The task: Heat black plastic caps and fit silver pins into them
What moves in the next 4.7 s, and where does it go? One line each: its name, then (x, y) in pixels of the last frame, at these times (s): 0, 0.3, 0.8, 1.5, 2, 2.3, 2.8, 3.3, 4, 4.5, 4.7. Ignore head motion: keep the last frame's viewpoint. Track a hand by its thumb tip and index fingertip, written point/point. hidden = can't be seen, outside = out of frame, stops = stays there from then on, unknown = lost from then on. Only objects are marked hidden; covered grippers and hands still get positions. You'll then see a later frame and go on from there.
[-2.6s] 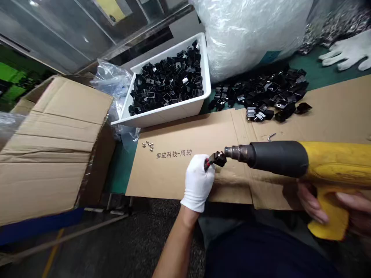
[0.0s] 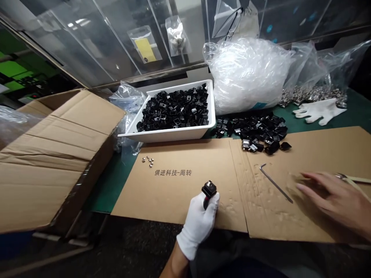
red-handled pliers: (206, 202) (205, 207) (206, 205) (212, 206) (214, 206) (214, 207) (216, 211) (225, 223) stops
metal hex key: (275, 184) (268, 172) (273, 175) (248, 198) (246, 199) (248, 202) (247, 201) (246, 204) (240, 200) (236, 198) (235, 199)
black plastic cap: (209, 189) (207, 195) (215, 200) (224, 207) (225, 208) (225, 207) (225, 208) (220, 207) (218, 202) (215, 201) (214, 202)
silver pin: (209, 185) (208, 191) (217, 197) (226, 203) (227, 203) (228, 202) (227, 201) (222, 201) (221, 198) (218, 197) (217, 198)
left hand: (216, 195)/(215, 209) (217, 199)/(215, 212) (213, 199)/(214, 207) (214, 207)/(219, 208) (215, 206)/(219, 208) (223, 207)/(221, 209) (220, 209)/(228, 209) (223, 212)/(231, 221) (224, 209)/(232, 217) (220, 210)/(229, 226) (219, 210)/(230, 221)

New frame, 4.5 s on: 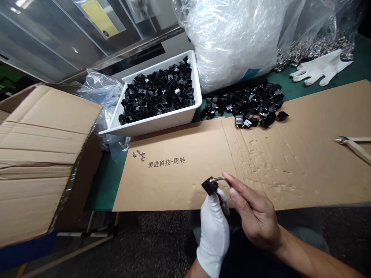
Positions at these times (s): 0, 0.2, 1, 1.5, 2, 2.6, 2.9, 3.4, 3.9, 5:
red-handled pliers: (221, 202) (221, 203) (224, 205) (225, 208) (222, 211) (223, 210) (223, 208) (223, 208) (221, 208) hidden
metal hex key: (227, 181) (227, 182) (228, 186) (224, 190) (216, 191) (223, 186) (225, 182) (230, 182) (236, 181) (168, 152)
silver pin: (213, 181) (212, 182) (213, 183) (213, 184) (212, 184) (213, 182) (211, 181) (216, 184) (222, 186) (157, 151)
left hand: (215, 194)/(226, 206) (214, 193)/(227, 201) (217, 195)/(230, 191) (217, 198)/(232, 198) (216, 196)/(230, 195) (216, 195)/(231, 203) (217, 194)/(234, 198) (214, 196)/(232, 213) (209, 194)/(228, 208) unknown
right hand: (233, 196)/(225, 174) (232, 197)/(224, 174) (231, 198)/(226, 180) (229, 201)/(226, 186) (223, 207)/(214, 193) (229, 197)/(218, 180) (229, 187)/(217, 178) (233, 184)/(220, 180) (239, 183)/(228, 180) (160, 149)/(162, 152)

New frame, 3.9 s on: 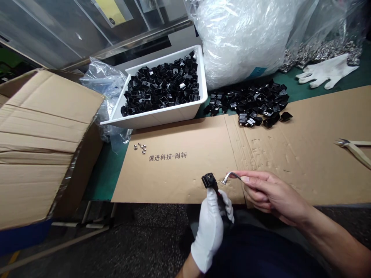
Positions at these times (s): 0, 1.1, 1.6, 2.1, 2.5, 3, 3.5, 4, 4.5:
red-handled pliers: (221, 202) hidden (170, 194) (137, 207) (115, 136) (103, 137) (192, 144) hidden hidden
metal hex key: (238, 177) (172, 145) (141, 147) (134, 161) (177, 159) (184, 160) (215, 141) (272, 161) (275, 160)
black plastic cap: (209, 181) hidden (165, 189) (122, 199) (113, 118) hidden hidden hidden hidden
silver pin: (224, 181) (159, 144) hidden hidden hidden hidden hidden hidden hidden
right hand: (241, 178)/(229, 176) (163, 142)/(163, 145) (134, 149)/(137, 145) (130, 165)/(133, 161) (176, 161)/(173, 160) (186, 163)/(179, 161) (221, 149)/(210, 142) (278, 171)/(274, 161) (282, 171)/(277, 161)

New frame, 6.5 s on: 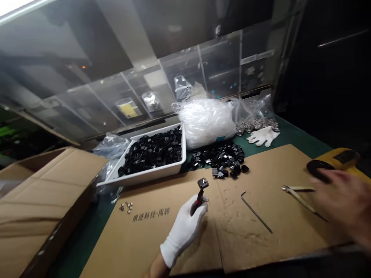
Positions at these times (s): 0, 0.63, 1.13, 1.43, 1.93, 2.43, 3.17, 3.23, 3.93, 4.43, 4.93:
yellow heat gun: (337, 163) (304, 188) (283, 204) (272, 207) (267, 210) (268, 208) stops
red-handled pliers: (198, 201) (189, 220) (170, 222) (167, 227) (171, 226) stops
black plastic cap with pin: (203, 183) (194, 197) (173, 202) (175, 206) (180, 207) stops
left hand: (205, 204)/(207, 205) (196, 218)/(199, 220) (165, 219)/(180, 220) (163, 220)/(176, 225) (169, 221)/(178, 230) stops

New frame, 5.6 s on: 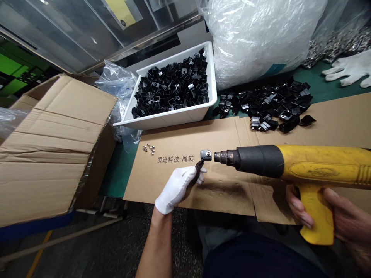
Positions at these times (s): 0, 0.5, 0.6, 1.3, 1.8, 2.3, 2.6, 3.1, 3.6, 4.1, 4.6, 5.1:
yellow heat gun: (305, 165) (305, 167) (305, 166) (306, 164) (306, 163) (305, 163) (305, 163) (305, 163) (305, 163) (307, 164) (311, 163) (313, 161)
red-handled pliers: (197, 172) (197, 172) (197, 172) (197, 173) (198, 173) (198, 173) (197, 173) (197, 173) (198, 173) (202, 171) (207, 170) (208, 170)
left hand: (195, 168)/(205, 173) (195, 168)/(206, 174) (195, 168)/(206, 174) (195, 169)/(205, 173) (196, 170)/(205, 173) (196, 170)/(205, 175) (196, 170)/(205, 174) (196, 170)/(205, 174) (196, 171)/(205, 175) (206, 171)/(207, 166) (214, 169)/(209, 164) (215, 168)/(209, 164)
right hand: (322, 191)/(293, 191) (324, 192)/(294, 193) (323, 192)/(295, 193) (322, 189)/(292, 190) (321, 188)/(290, 185) (320, 188)/(291, 184) (321, 188)/(291, 184) (321, 189)/(291, 185) (322, 189)/(291, 185) (321, 189)/(291, 185) (325, 186)/(292, 182) (328, 185)/(291, 180)

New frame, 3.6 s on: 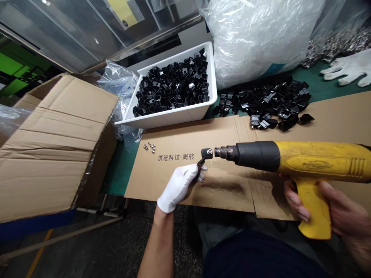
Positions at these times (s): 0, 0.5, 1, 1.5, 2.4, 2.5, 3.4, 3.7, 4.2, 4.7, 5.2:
yellow heat gun: (303, 160) (305, 160) (309, 160) (311, 158) (314, 158) (313, 157) (315, 154) (315, 155) (314, 155) (313, 155) (311, 159)
red-handled pliers: (198, 170) (202, 169) (207, 167) (208, 167) (212, 165) (212, 165) (215, 163) (216, 164) (215, 163) (214, 164) (207, 162)
black plastic cap with pin: (207, 154) (208, 150) (210, 150) (211, 149) (214, 147) (214, 146) (217, 146) (217, 146) (217, 145) (216, 146) (201, 148)
left hand: (197, 167)/(205, 172) (206, 168)/(207, 163) (214, 166)/(209, 162) (214, 165)/(209, 161) (217, 163)/(210, 160) (217, 163)/(210, 160) (220, 162)/(214, 160) (220, 162)/(214, 159) (220, 162)/(214, 160) (220, 163)/(213, 160) (213, 160)/(207, 161)
right hand: (319, 184)/(289, 182) (318, 184)/(289, 181) (322, 181)/(290, 179) (325, 180)/(290, 176) (327, 180)/(291, 175) (325, 180)/(291, 174) (327, 177)/(292, 174) (327, 177)/(292, 174) (326, 177)/(292, 174) (327, 177)/(292, 174) (320, 179)/(290, 177)

